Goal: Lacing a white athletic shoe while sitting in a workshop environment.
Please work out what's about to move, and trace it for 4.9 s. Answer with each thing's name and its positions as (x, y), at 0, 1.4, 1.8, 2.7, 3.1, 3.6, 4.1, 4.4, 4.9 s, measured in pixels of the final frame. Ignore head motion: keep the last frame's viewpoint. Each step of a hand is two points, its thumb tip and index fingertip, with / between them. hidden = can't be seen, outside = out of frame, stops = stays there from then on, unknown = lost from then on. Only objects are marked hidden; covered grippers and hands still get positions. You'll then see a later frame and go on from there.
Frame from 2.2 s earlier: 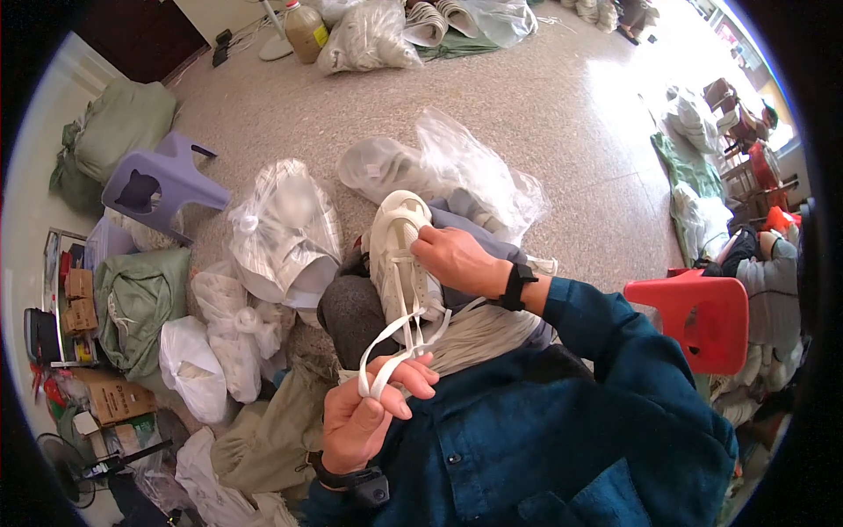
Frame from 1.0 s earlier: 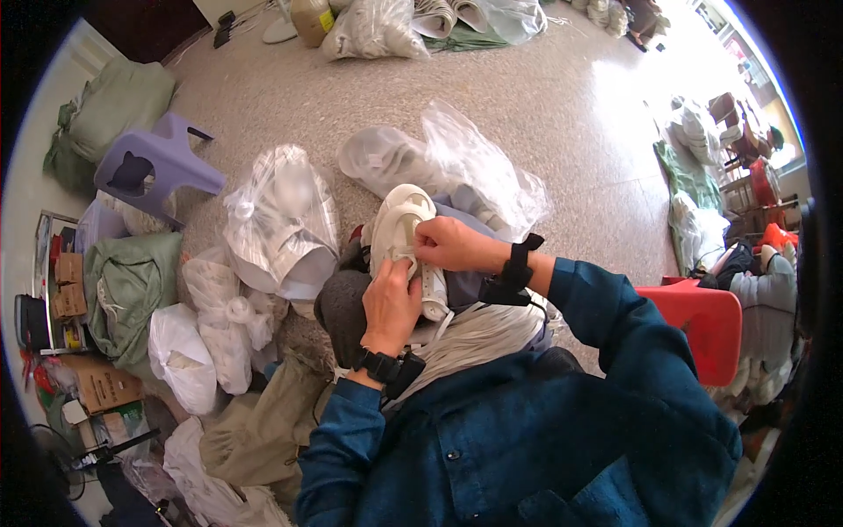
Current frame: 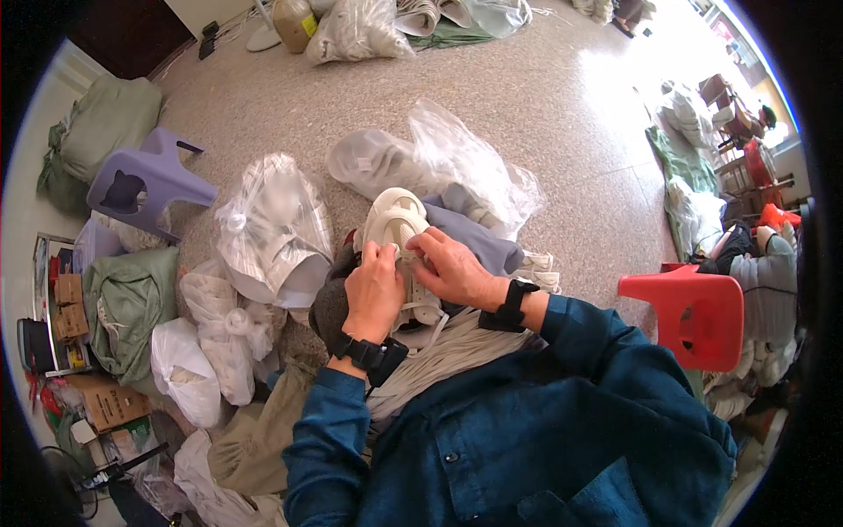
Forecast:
flat white shoelace: (406, 283) (426, 356) (412, 349) (395, 296) (395, 295) (395, 296) (397, 296) (397, 295) (396, 318)
left hand: (397, 271)/(392, 250) (438, 423)/(455, 429) (433, 407)/(449, 405) (404, 322)/(400, 319) (405, 325)/(400, 320) (407, 325)/(401, 319) (406, 325)/(400, 320) (405, 325)/(401, 320) (387, 341)/(393, 349)
right hand: (420, 267)/(415, 249) (406, 269)/(389, 255) (417, 263)/(405, 256) (412, 257)/(412, 252) (399, 259)/(404, 255) (390, 260)/(394, 252) (402, 260)/(401, 255) (394, 263)/(391, 257) (413, 246)/(403, 233)

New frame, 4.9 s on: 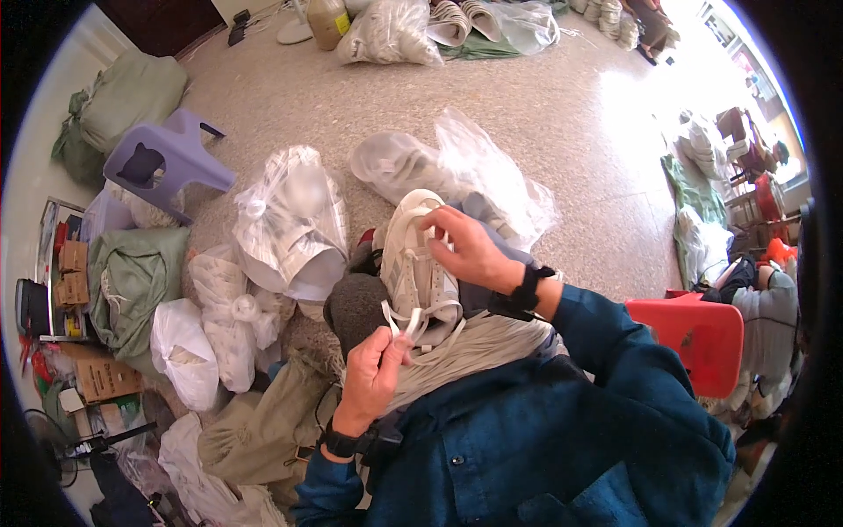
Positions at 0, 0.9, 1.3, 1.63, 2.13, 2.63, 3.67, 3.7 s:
flat white shoelace: (412, 316) (431, 365) (424, 345) (422, 339) (424, 327) stops
left hand: (402, 338)/(406, 347) (467, 436)/(465, 427) (398, 406)/(426, 412) (384, 390)/(413, 398) (414, 374)/(437, 385) (413, 361)/(437, 374) (425, 362)/(442, 377) (426, 366)/(442, 380)
right hand: (434, 247)/(426, 234) (430, 254)/(413, 239) (442, 309)/(433, 299) (443, 283)/(436, 274) (434, 258)/(435, 254) (429, 253)/(432, 251) (418, 242)/(417, 243) (422, 241)/(420, 243)

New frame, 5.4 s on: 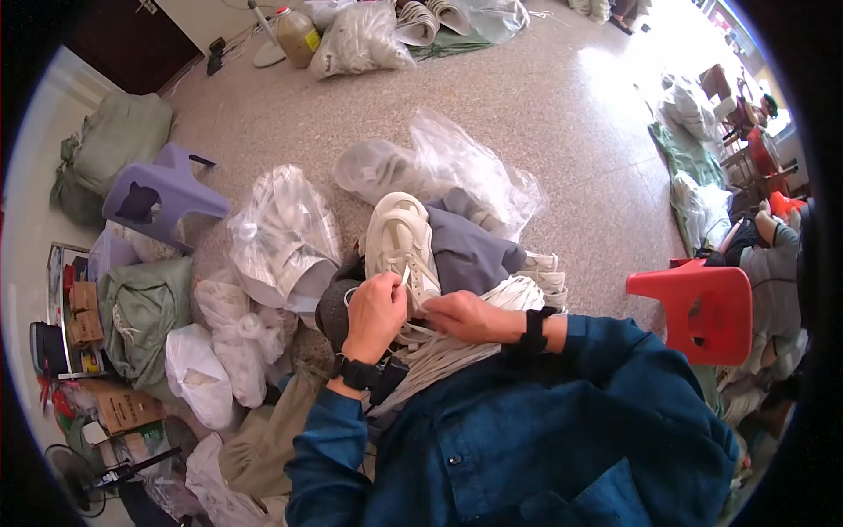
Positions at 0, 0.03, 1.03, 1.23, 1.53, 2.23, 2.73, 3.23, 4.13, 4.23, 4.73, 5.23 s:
white athletic shoe: (400, 257) (400, 257) (392, 273) (399, 272) (399, 272) (399, 272) (400, 279) (406, 276) (404, 270) stops
flat white shoelace: (410, 292) (409, 293) (394, 296) (402, 292) (406, 311) (412, 336) (425, 363) (418, 376) (420, 275) (413, 279) (412, 285) (421, 308)
left hand: (404, 288)/(396, 279) (404, 285)/(396, 277) (368, 283)/(373, 278) (375, 285)/(382, 278) (394, 314)/(411, 309) (418, 369)/(442, 381) (440, 405)/(452, 421) (416, 441)/(442, 450) (369, 361)/(381, 379) (363, 358)/(378, 374) (358, 368)/(375, 375) (373, 373)/(377, 369)
right hand: (429, 319)/(431, 318) (432, 317)/(434, 316) (427, 282)/(431, 283) (443, 277)/(447, 283) (442, 362)/(447, 376) (490, 299)/(474, 292) (411, 282)/(389, 268) (416, 312)/(380, 273) (491, 158)/(484, 176) (485, 160)/(478, 178) (487, 160)/(478, 174) (499, 237)/(482, 257)

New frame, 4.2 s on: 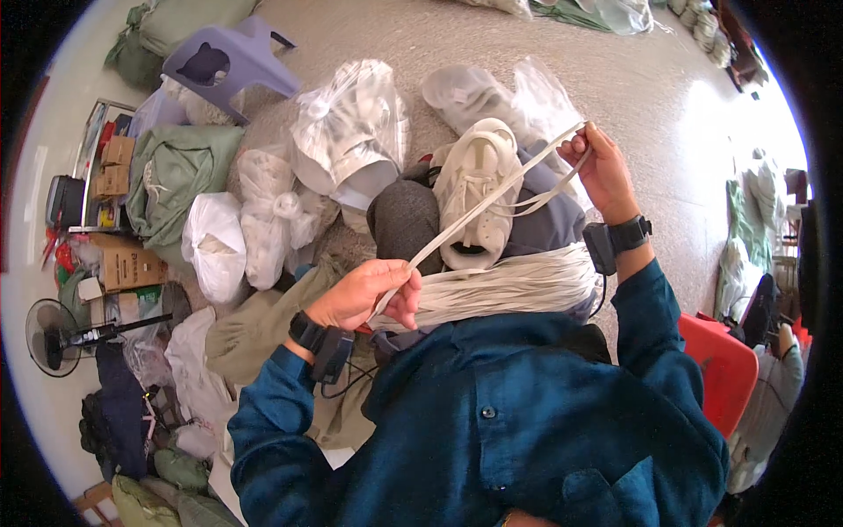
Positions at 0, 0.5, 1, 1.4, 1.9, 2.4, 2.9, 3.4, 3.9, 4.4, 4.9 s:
flat white shoelace: (487, 203) (483, 209) (489, 233) (484, 279) (478, 233) (443, 192) (445, 189) (474, 186) (476, 189) (472, 188) (458, 193)
left hand: (408, 266)/(415, 288) (396, 275)/(409, 289) (409, 286)/(413, 284) (490, 227)/(491, 228) (483, 242)/(486, 262) (364, 201)/(373, 218) (333, 209)/(342, 219) (267, 282)/(271, 285) (206, 323)/(205, 330) (394, 261)/(401, 255) (461, 201)/(458, 204)
right hand: (590, 122)/(578, 135) (592, 123)/(579, 132) (596, 192)/(572, 205) (481, 369)/(456, 369) (480, 221)/(470, 228) (504, 223)/(517, 218) (521, 206)/(525, 218) (718, 239)/(710, 252) (721, 278)/(716, 283) (566, 216)/(553, 211) (498, 214)/(493, 208)

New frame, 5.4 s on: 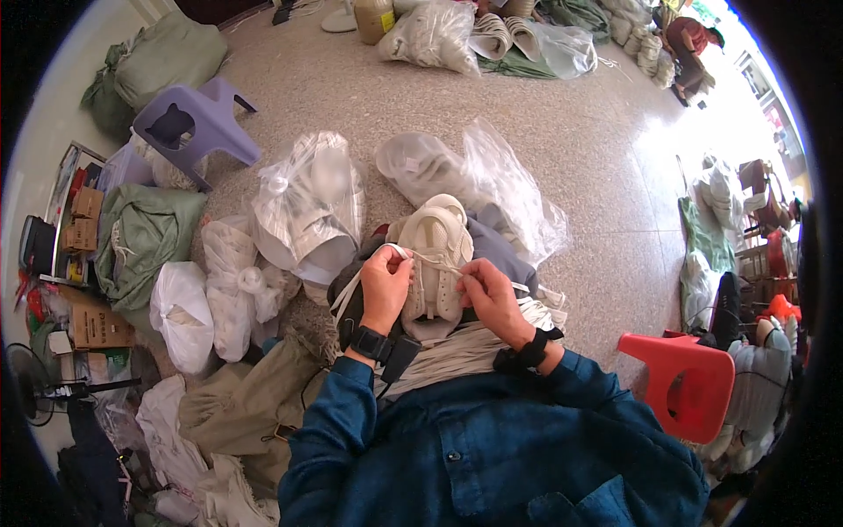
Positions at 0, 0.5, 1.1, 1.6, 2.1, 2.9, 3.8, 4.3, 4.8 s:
left hand: (409, 258)/(410, 258) (416, 265)/(410, 265) (419, 287)/(414, 263) (403, 273)/(403, 257) (415, 278)/(411, 266) (444, 281)/(437, 272) (441, 286)/(437, 263) stops
right hand: (465, 278)/(460, 275) (460, 287)/(462, 268) (440, 311)/(457, 265) (440, 309)/(449, 286) (460, 273)/(465, 268) (468, 283)/(474, 282) (453, 263)/(454, 257) (454, 261)/(456, 257) (450, 256)/(458, 257)

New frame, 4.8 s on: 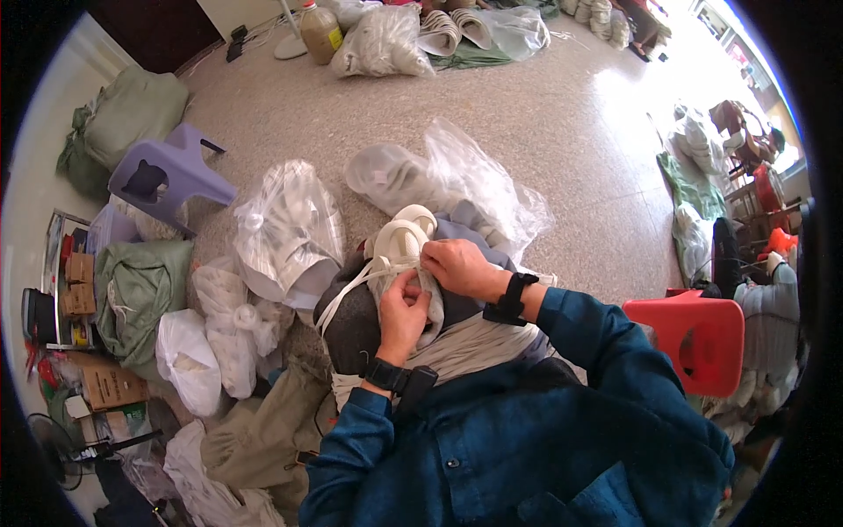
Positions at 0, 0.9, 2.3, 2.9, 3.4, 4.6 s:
flat white shoelace: (395, 266) (392, 267) (406, 269) (375, 315) (388, 289) (377, 270)
left hand: (427, 290)/(419, 272) (416, 284)/(420, 270) (405, 284)/(404, 272) (283, 405)/(283, 406) (363, 362)/(360, 354) (389, 280)/(386, 273)
right hand: (425, 261)/(434, 261) (421, 280)/(430, 271) (424, 280)/(434, 272) (429, 284)/(431, 272) (427, 287)/(422, 267) (410, 283)/(396, 272)

